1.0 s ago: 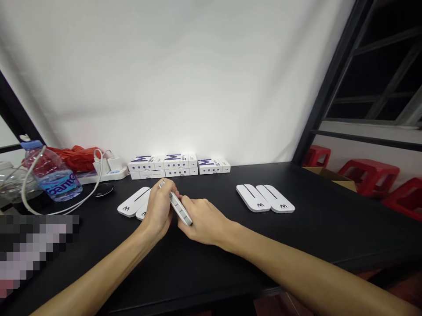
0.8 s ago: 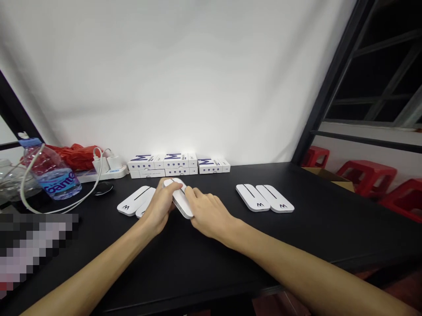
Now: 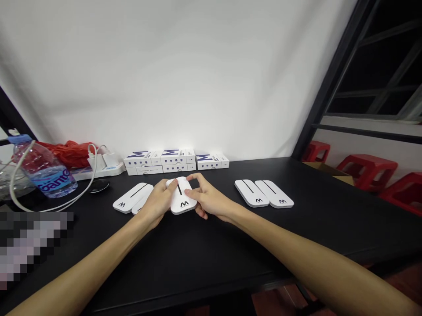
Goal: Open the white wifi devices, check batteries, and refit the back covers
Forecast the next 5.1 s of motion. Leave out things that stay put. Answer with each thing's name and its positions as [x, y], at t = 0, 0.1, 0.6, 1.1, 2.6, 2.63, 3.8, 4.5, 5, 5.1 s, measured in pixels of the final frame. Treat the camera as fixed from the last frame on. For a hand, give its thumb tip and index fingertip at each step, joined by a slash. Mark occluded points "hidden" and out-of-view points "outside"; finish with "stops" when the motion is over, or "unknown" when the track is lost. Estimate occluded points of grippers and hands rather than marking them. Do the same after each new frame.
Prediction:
white wifi device with W logo: [181, 196] [182, 198] [177, 199] [174, 190] stops
white wifi device with W logo: [251, 193] [251, 193] [251, 193] [251, 193] [193, 183] [192, 184] [191, 196] [200, 209] [200, 205] [200, 205]
white wifi device with W logo: [142, 203] [142, 203] [152, 205] [150, 195] stops
white back cover with stickers: hidden hidden hidden hidden hidden hidden [195, 196] [222, 190] [235, 187] [235, 187]
left hand: [182, 178]/[180, 186] [183, 180]/[180, 184] [173, 184]/[174, 178] [170, 182]/[167, 174] [204, 205]/[189, 163] [204, 205]/[189, 164] [207, 211]/[197, 183] [206, 230]/[199, 196] [205, 226]/[199, 183] [205, 226]/[199, 183]
right hand: [186, 190]/[186, 182] [186, 194]/[186, 184] [178, 200]/[184, 196] [214, 180]/[212, 172] [195, 180]/[187, 183] [195, 181]/[188, 183] [204, 203]/[188, 186] [227, 190]/[218, 180] [197, 185]/[200, 192] [197, 184]/[201, 192]

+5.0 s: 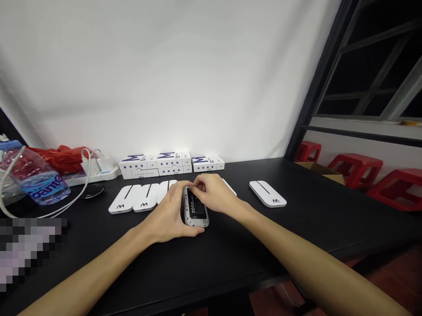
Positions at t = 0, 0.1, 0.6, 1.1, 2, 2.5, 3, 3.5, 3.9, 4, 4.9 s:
white wifi device with W logo: [196, 207] [196, 207] [187, 197] [192, 203] [192, 205] [192, 205] [191, 207] [181, 199] [181, 202] [181, 198] [169, 213]
white back cover with stickers: [229, 188] [229, 188] [229, 188] [229, 188] [229, 188] [229, 188] [217, 183] [207, 180] [189, 186] [181, 196] [166, 215]
black rectangular battery: [196, 205] [197, 205] [194, 191] [206, 179] [194, 188] [194, 202] [191, 207] [182, 199] [180, 202] hidden hidden
left hand: [201, 228]/[195, 185] [201, 227]/[195, 185] [196, 210]/[183, 176] [196, 223]/[191, 178] [195, 227]/[188, 172] [196, 228]/[196, 181] [192, 197]/[185, 178] [185, 190]/[174, 188] [178, 181]/[177, 185] [178, 180]/[177, 183] [160, 172]/[148, 193]
right hand: [193, 187]/[196, 194] [192, 186]/[197, 194] [188, 181]/[196, 179] [204, 163]/[202, 168] [195, 188]/[190, 178] [192, 204]/[189, 187] [193, 186]/[191, 180] [214, 184]/[207, 181] [193, 186]/[193, 179] [184, 195]/[190, 187] [166, 221]/[190, 224]

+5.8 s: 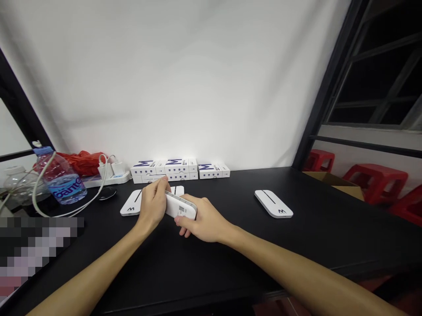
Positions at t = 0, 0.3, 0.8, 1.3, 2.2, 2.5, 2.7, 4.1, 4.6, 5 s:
white wifi device with W logo: [180, 206] [184, 209] [200, 194] [192, 194] stops
white wifi device with W logo: [274, 204] [274, 204] [274, 204] [274, 204] [217, 184] [188, 187] [186, 189] [190, 208] [197, 221] [201, 224]
white back cover with stickers: hidden hidden hidden hidden [217, 184] [188, 187] [187, 188] [193, 207] [217, 221] [225, 225]
left hand: [166, 178]/[165, 195] [170, 182]/[162, 199] [183, 198]/[178, 193] [185, 207]/[181, 195] [188, 204]/[182, 180] [192, 209]/[179, 168] [192, 205]/[181, 169] [197, 223]/[195, 192] [200, 240]/[205, 200] [201, 247]/[205, 198]
right hand: [175, 221]/[176, 217] [173, 224]/[174, 218] [210, 200]/[199, 191] [193, 198]/[194, 186] [221, 178]/[216, 178] [196, 182]/[192, 178] [191, 184]/[184, 183] [206, 208]/[194, 193] [218, 204]/[207, 194] [208, 206]/[204, 210]

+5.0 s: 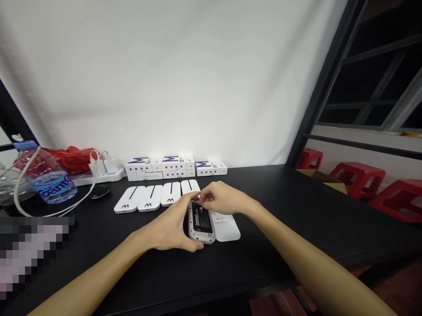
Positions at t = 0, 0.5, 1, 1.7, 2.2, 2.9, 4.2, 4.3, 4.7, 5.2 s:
white wifi device with W logo: [201, 221] [202, 215] [203, 210] [203, 210] [202, 211] [189, 203] [184, 209] stops
white back cover with stickers: [225, 223] [225, 223] [225, 223] [225, 223] [225, 223] [225, 223] [200, 196] [192, 200] [188, 208] [186, 209]
black rectangular battery: [202, 219] [203, 211] [221, 181] [204, 186] [203, 192] [192, 203] [184, 206] hidden hidden hidden
left hand: [201, 245]/[204, 195] [203, 234]/[203, 191] [204, 232]/[203, 185] [205, 230]/[196, 178] [207, 229]/[195, 175] [191, 190]/[191, 179] [184, 185]/[188, 193] [185, 185]/[189, 193] [188, 192]/[188, 196] [186, 185]/[190, 195]
right hand: [207, 204]/[203, 207] [192, 198]/[206, 196] [216, 167]/[218, 170] [199, 177]/[196, 168] [196, 187]/[193, 177] [190, 186]/[190, 191] [206, 180]/[205, 172] [201, 185]/[201, 177] [194, 195]/[194, 187] [194, 195]/[192, 188]

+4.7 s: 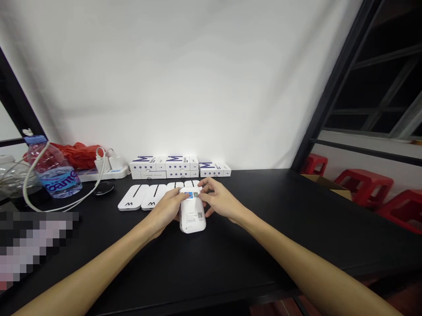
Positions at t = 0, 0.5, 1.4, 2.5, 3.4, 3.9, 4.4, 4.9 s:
white wifi device with W logo: [192, 211] [191, 211] [190, 203] [187, 193] [189, 198] [188, 200] [183, 203] [179, 209]
white back cover with stickers: [192, 209] [192, 210] [193, 203] [189, 192] hidden hidden hidden hidden
left hand: [192, 193]/[193, 197] [191, 185]/[194, 196] [187, 183]/[189, 195] [198, 206]/[196, 203] [181, 179]/[198, 184] [194, 186]/[198, 185] [188, 190]/[183, 183] [183, 184]/[182, 191]
right hand: [199, 196]/[198, 188] [199, 196]/[197, 189] [198, 180]/[201, 193] [200, 181]/[197, 203] [188, 210]/[188, 192] [188, 210]/[188, 192] [195, 203]/[195, 190] [197, 200]/[196, 189]

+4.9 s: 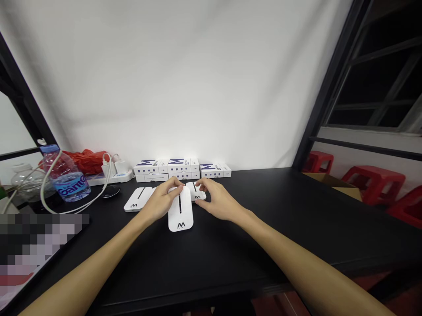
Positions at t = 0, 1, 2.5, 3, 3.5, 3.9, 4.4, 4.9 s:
white wifi device with W logo: [175, 193] [175, 193] [175, 193] [175, 193] [175, 193] [175, 194] [197, 193] [202, 188]
white wifi device with W logo: [196, 190] [196, 190] [196, 194] [174, 234] [147, 230] [156, 226] [150, 227] [150, 227]
white wifi device with W logo: [180, 209] [187, 210] [139, 240] [122, 246] [122, 237] [125, 236] [120, 234] [120, 234]
left hand: [183, 185]/[182, 192] [183, 193]/[184, 189] [151, 207]/[153, 212] [143, 251]/[149, 233] [151, 224]/[154, 215] [173, 214]/[168, 197] [172, 213]/[168, 198] [163, 215]/[165, 198]
right hand: [197, 200]/[196, 189] [191, 209]/[191, 192] [194, 214]/[192, 201] [182, 261]/[174, 252] [167, 232]/[158, 219] [177, 209]/[171, 200] [182, 205]/[191, 191] [199, 190]/[198, 185]

